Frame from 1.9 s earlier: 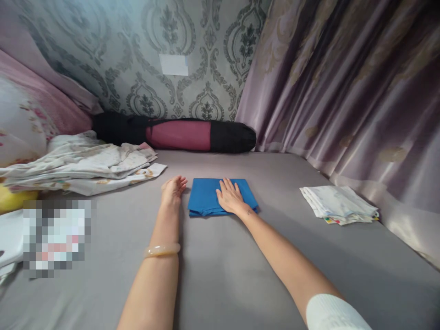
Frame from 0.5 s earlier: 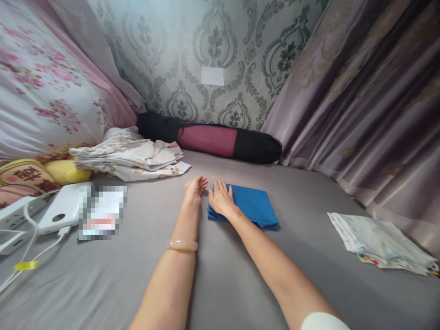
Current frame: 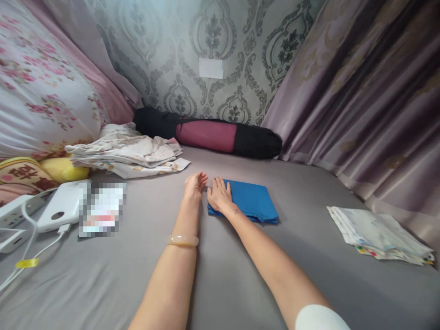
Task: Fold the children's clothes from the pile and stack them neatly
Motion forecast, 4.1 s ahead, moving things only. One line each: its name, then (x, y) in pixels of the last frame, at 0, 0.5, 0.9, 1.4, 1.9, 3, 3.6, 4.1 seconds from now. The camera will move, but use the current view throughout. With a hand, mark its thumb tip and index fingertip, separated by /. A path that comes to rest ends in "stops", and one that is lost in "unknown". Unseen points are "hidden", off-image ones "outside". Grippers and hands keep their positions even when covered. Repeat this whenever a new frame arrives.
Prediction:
left hand: (203, 173)/(202, 173) (203, 174)/(203, 174) (208, 176)/(208, 175) (212, 177)/(213, 176) (224, 179)/(225, 177) (238, 193)/(235, 183) (235, 192)/(229, 181) (236, 194)/(226, 182)
right hand: (209, 189)/(213, 179) (207, 198)/(210, 187) (213, 196)/(214, 185) (230, 198)/(232, 187) (240, 193)/(242, 183) (254, 192)/(256, 184) (255, 193)/(260, 186) (252, 197)/(259, 188)

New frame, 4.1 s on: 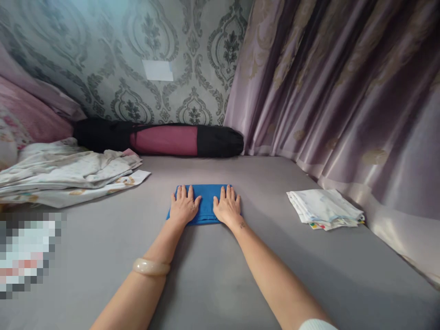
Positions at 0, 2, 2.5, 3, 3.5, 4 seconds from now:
blue folded garment: (206, 204) (212, 202) (275, 199) (327, 196) (335, 201) (326, 204)
left hand: (200, 197)/(191, 187) (196, 190)/(189, 190) (263, 189)/(254, 189) (317, 192)/(306, 192) (320, 199)/(309, 199) (311, 201)/(303, 206)
right hand: (216, 197)/(224, 187) (241, 193)/(245, 196) (300, 190)/(302, 193) (355, 187)/(353, 193) (366, 193)/(363, 194) (354, 199)/(350, 202)

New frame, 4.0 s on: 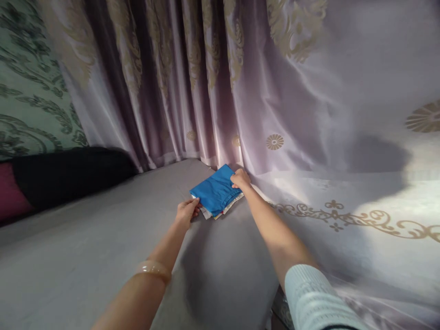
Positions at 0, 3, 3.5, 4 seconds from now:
blue folded garment: (217, 191) hidden hidden (202, 201)
right hand: (232, 176)/(232, 179) (90, 292)/(101, 262) (89, 292)/(100, 263) (87, 293)/(97, 265)

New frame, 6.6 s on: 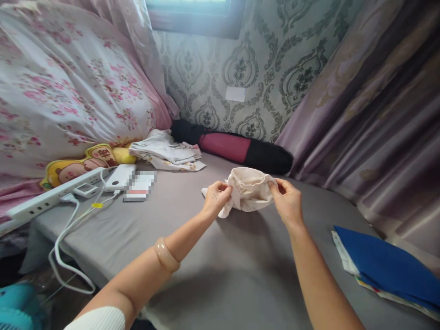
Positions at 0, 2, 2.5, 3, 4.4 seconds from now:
white patterned long-sleeve child's shirt: (247, 191) (261, 164) (257, 165) (248, 167) (246, 206)
left hand: (233, 188)/(231, 190) (244, 123)/(240, 126) (242, 127)/(237, 128) unknown
right hand: (269, 181)/(268, 180) (308, 145)/(305, 151) (299, 150)/(298, 155) (307, 146)/(303, 153) (354, 181)/(340, 180)

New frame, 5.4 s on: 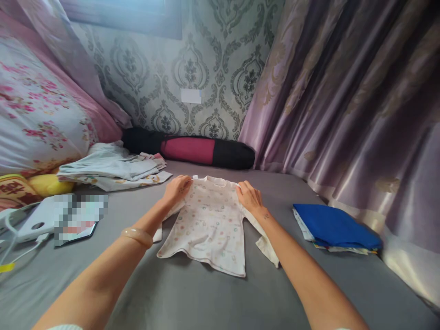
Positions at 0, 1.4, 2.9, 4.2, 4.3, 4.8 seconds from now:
white patterned long-sleeve child's shirt: (210, 223) (206, 221) (206, 215) stops
left hand: (191, 182)/(192, 183) (204, 186)/(204, 185) (181, 194)/(180, 197) (235, 203)/(237, 196) stops
right hand: (238, 187)/(238, 188) (225, 188)/(225, 185) (260, 214)/(260, 219) (271, 201)/(274, 203) (273, 204)/(275, 206) (280, 202)/(279, 201)

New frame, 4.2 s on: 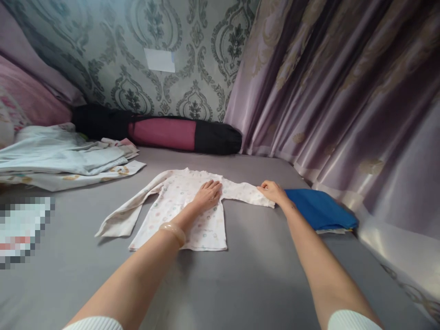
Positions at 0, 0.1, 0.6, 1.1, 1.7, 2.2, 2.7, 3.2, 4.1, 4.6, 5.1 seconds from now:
left hand: (220, 193)/(222, 185) (219, 193)/(222, 185) (218, 195)/(222, 187) (226, 203)/(222, 201) (224, 242)/(224, 244) (230, 236)/(226, 240) (222, 229)/(213, 211) (201, 216)/(203, 207) (143, 192)/(141, 196) (153, 194)/(151, 192) (136, 198)/(131, 198)
right hand: (258, 188)/(261, 190) (260, 191)/(262, 193) (267, 188)/(266, 187) (247, 183)/(245, 182) (233, 180)/(231, 179) (234, 180)/(231, 177) (198, 183)/(202, 175) (197, 185)/(202, 175) (174, 180)/(169, 177) (169, 181)/(168, 176) (170, 181)/(169, 175)

